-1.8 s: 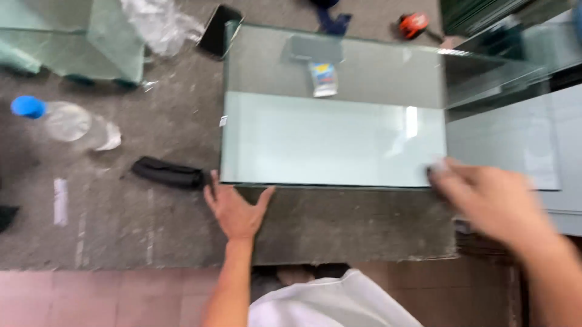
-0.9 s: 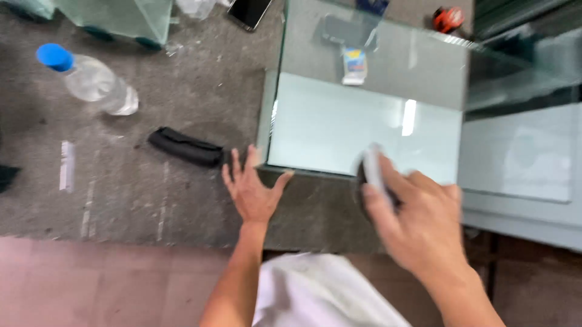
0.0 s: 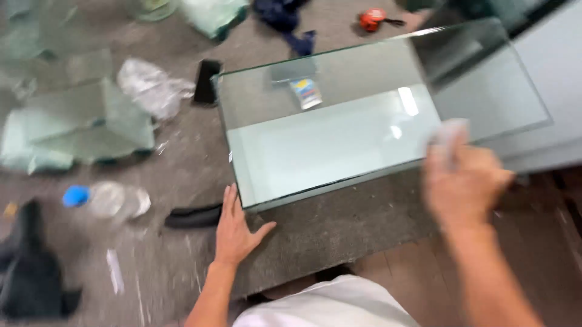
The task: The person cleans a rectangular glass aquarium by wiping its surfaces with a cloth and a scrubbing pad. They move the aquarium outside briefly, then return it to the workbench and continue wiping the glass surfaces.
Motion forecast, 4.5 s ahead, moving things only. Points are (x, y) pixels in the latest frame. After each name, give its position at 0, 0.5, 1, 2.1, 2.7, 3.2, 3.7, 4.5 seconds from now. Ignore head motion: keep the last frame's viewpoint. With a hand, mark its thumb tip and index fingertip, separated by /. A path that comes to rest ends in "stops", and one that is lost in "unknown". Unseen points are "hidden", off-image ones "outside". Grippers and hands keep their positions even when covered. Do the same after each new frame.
round gray scrubbing pad: (447, 144) (284, 188) (321, 168) (267, 193) (261, 185) (269, 193) (249, 200) (236, 203)
left hand: (272, 224)/(235, 191) (266, 225)/(241, 180) (260, 222)/(240, 180) (258, 226)/(240, 180) (254, 232)/(237, 184) (254, 229)/(235, 181) (257, 222)/(239, 178) (257, 224)/(237, 180)
right hand: (427, 156)/(443, 130) (297, 194)/(320, 158) (297, 193)/(329, 178) (249, 205)/(282, 187) (239, 213)/(270, 195) (254, 208)/(281, 191) (243, 206)/(274, 187) (232, 208)/(261, 176)

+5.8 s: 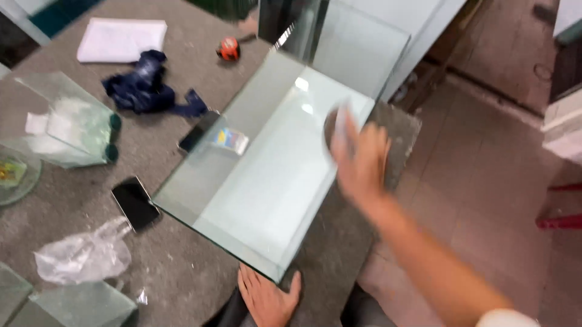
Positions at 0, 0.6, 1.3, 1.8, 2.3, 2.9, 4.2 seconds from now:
round gray scrubbing pad: (338, 132) (343, 150) (339, 153) (317, 211) (316, 227) (306, 239) (344, 128)
right hand: (338, 155)/(342, 123) (337, 158)/(342, 125) (331, 174)/(333, 142) (316, 221)/(315, 180) (316, 232)/(320, 190) (302, 235)/(306, 194) (344, 145)/(342, 120)

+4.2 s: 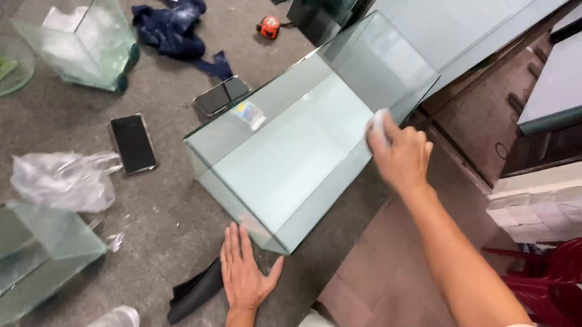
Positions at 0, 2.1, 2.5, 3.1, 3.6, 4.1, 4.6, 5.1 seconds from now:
round gray scrubbing pad: (379, 130) (411, 130) (411, 115) (410, 123) (409, 122) (432, 103) (426, 112) (444, 90)
right hand: (376, 145)/(379, 122) (411, 131)/(418, 102) (414, 111)/(412, 112) (410, 115)/(423, 123) (403, 134)/(410, 104) (422, 111)/(437, 82) (423, 117)/(432, 84) (447, 97)/(434, 85)

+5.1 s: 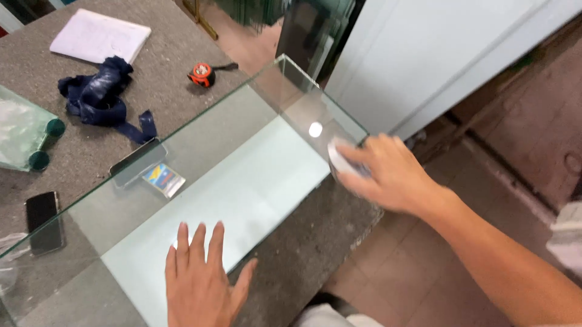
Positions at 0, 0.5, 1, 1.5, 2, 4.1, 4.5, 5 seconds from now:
round gray scrubbing pad: (346, 162) (346, 149) (350, 145) (373, 151) (380, 153) (350, 147) (362, 148) (370, 139)
left hand: (256, 261)/(220, 225) (255, 259)/(219, 224) (259, 255)/(220, 219) (263, 255)/(222, 215) (260, 257)/(214, 214) (169, 252)/(176, 230) (244, 258)/(203, 217) (253, 260)/(210, 217)
right hand: (343, 174)/(338, 152) (343, 155)/(336, 146) (344, 150)/(337, 142) (354, 148)/(346, 142) (360, 147)/(363, 157) (347, 167)/(348, 130) (362, 152)/(372, 120) (365, 149)/(382, 119)

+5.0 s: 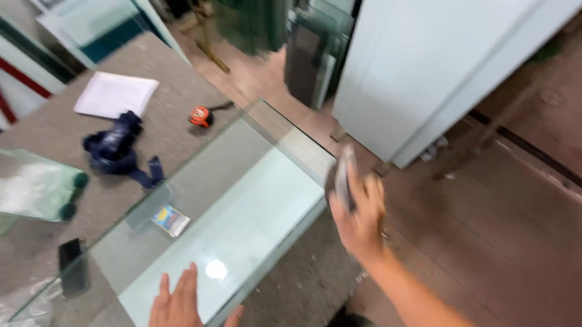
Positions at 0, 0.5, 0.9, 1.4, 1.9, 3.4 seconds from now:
round gray scrubbing pad: (340, 180) (343, 148) (337, 185) (354, 145) (352, 192) (352, 206)
left hand: (239, 308)/(192, 267) (241, 313)/(194, 270) (245, 304)/(197, 263) (251, 308)/(204, 264) (257, 243)/(217, 231) (258, 246)/(219, 228)
right hand: (336, 190)/(350, 158) (343, 162)/(356, 131) (336, 194)/(346, 161) (348, 160)/(361, 130) (348, 194)/(347, 154) (352, 213)/(338, 178)

